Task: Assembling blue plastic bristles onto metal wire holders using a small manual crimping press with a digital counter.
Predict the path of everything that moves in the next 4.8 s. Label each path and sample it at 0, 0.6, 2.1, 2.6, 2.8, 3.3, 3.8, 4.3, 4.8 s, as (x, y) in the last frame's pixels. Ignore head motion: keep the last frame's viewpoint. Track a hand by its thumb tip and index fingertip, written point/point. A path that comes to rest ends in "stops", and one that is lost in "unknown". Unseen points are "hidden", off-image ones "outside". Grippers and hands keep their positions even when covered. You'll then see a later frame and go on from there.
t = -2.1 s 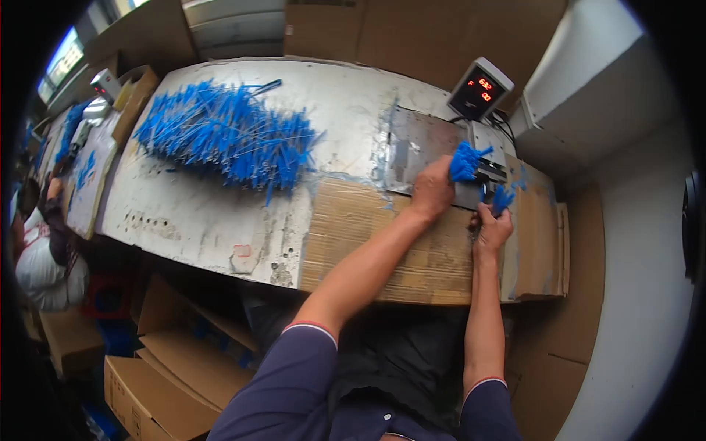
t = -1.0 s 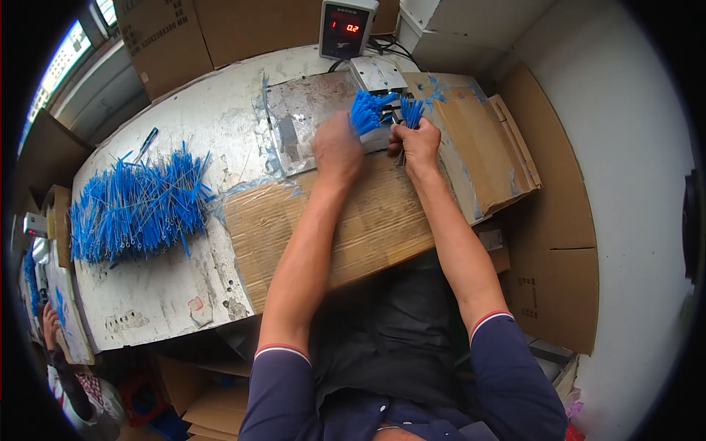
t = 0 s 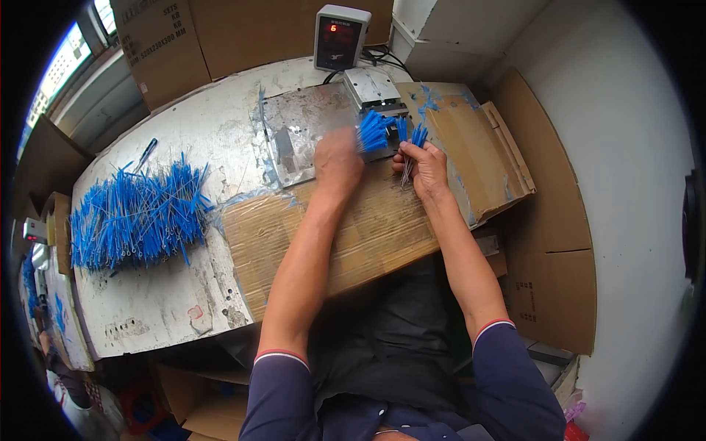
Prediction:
large bunch of blue-tipped wires: (372, 132) (365, 124) (365, 125) (373, 131) (368, 129) (351, 118) (351, 118) (363, 124) (371, 128)
small bunch of blue-tipped wires: (413, 140) (389, 148) (408, 133) (410, 139) (407, 140) (406, 131) (407, 130) (407, 134) (413, 142)
left hand: (349, 147)/(351, 133) (355, 137)/(354, 127) (345, 140)/(345, 129) (349, 146)/(351, 136) (345, 146)/(347, 138) (340, 134)/(336, 129) (340, 133)/(337, 127) (344, 138)/(343, 129) (348, 144)/(349, 134)
right hand: (404, 143)/(405, 144) (377, 155)/(380, 150) (398, 132)/(400, 134) (395, 144)/(400, 142) (392, 147)/(399, 144) (390, 138)/(398, 132) (391, 139)/(400, 131) (394, 133)/(399, 132) (391, 147)/(396, 144)

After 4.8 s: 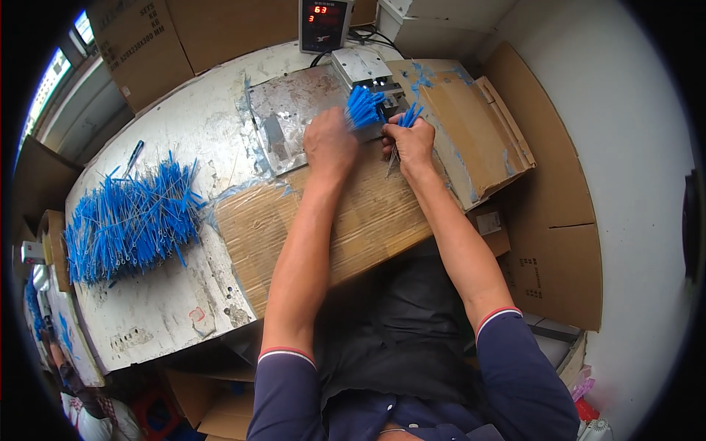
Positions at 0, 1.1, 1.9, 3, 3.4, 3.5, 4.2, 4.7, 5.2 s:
large bunch of blue-tipped wires: (363, 108) (335, 98) (360, 105) (343, 97) (342, 97) (342, 97) (352, 101) (344, 103) (270, 161)
small bunch of blue-tipped wires: (408, 120) (402, 110) (403, 124) (405, 102) (401, 99) (402, 99) (409, 116) (412, 118) (402, 114)
left hand: (340, 126)/(341, 116) (325, 119)/(321, 110) (339, 125)/(340, 114) (331, 116)/(330, 115) (330, 118)/(328, 113) (330, 119)/(328, 112) (336, 119)/(333, 112) (331, 125)/(331, 116) (294, 170)/(298, 170)
right hand: (386, 126)/(391, 123) (382, 115)/(388, 114) (387, 127)/(391, 129) (378, 111)/(395, 113) (375, 109)/(392, 112) (375, 109)/(393, 112) (400, 114)/(397, 116) (406, 117)/(400, 116) (393, 115)/(388, 118)

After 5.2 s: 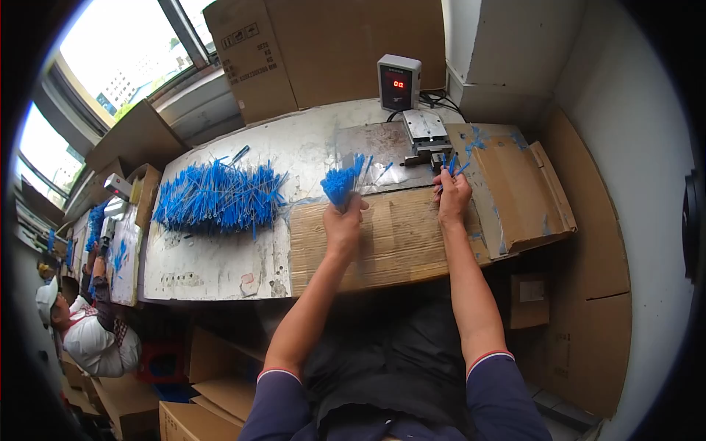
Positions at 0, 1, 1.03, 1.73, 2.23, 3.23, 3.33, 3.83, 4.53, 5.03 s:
large bunch of blue-tipped wires: (340, 186) (172, 375) (169, 376) (159, 358) (180, 342) (362, 150) (364, 150) (376, 151) (414, 159) (421, 164)
small bunch of blue-tipped wires: (451, 170) (461, 161) (461, 158) (480, 156) (465, 163) (446, 167) (446, 164) (449, 163) (448, 170) (451, 175)
left hand: (356, 197)/(359, 198) (182, 369)/(187, 369) (177, 372)/(183, 372) (166, 356)/(169, 353) (190, 339)/(195, 336) (377, 156)/(379, 158) (379, 156)/(381, 158) (382, 158)/(381, 154) (399, 174)/(399, 165) (401, 176)/(403, 166)
right hand: (443, 170)/(440, 172) (452, 162)/(450, 168) (452, 162)/(451, 169) (470, 157)/(467, 160) (453, 168)/(453, 164) (438, 175)/(439, 173) (438, 171)/(439, 170) (439, 171)/(441, 168) (436, 172)/(434, 170) (432, 179)/(437, 176)

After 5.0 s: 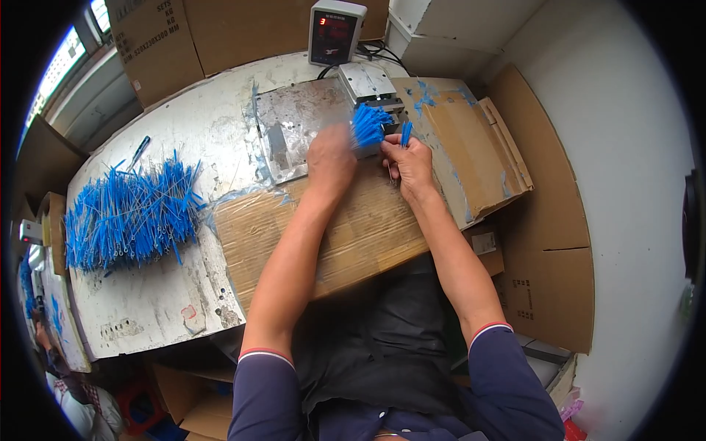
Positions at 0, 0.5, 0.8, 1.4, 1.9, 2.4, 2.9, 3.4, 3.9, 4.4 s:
large bunch of blue-tipped wires: (367, 127) (339, 111) (339, 111) (367, 124) (368, 127) (342, 112) (356, 117) (364, 122) (358, 119) (346, 113)
small bunch of blue-tipped wires: (405, 138) (401, 132) (400, 130) (410, 137) (406, 142) (397, 125) (396, 123) (402, 129) (390, 132) (387, 121)
left hand: (343, 143)/(345, 132) (331, 132)/(328, 127) (330, 131)/(328, 127) (343, 144)/(345, 131) (341, 145)/(345, 131) (335, 131)/(329, 127) (338, 134)/(336, 128) (342, 140)/(343, 127) (336, 140)/(336, 132) (332, 134)/(330, 132)
right hand: (382, 144)/(387, 140) (384, 135)/(388, 135) (383, 134)/(387, 134) (399, 138)/(399, 135) (398, 151)/(401, 149) (385, 133)/(392, 131) (384, 130)/(389, 129) (388, 138)/(392, 138) (386, 142)/(392, 140) (381, 133)/(389, 131)

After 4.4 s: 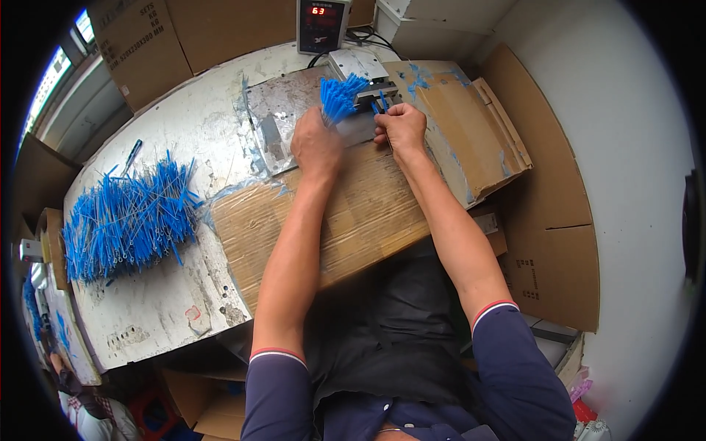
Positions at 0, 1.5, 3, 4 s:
large bunch of blue-tipped wires: (339, 99) (329, 97) (355, 109) (325, 140)
small bunch of blue-tipped wires: (382, 105) (382, 122) (381, 110) hidden
left hand: (326, 120)/(324, 119) (320, 123)/(319, 115) (337, 132)/(334, 118) (344, 142)/(347, 143)
right hand: (376, 117)/(384, 114) (382, 133)/(383, 139) (384, 113)/(383, 120) (326, 109)/(322, 119)

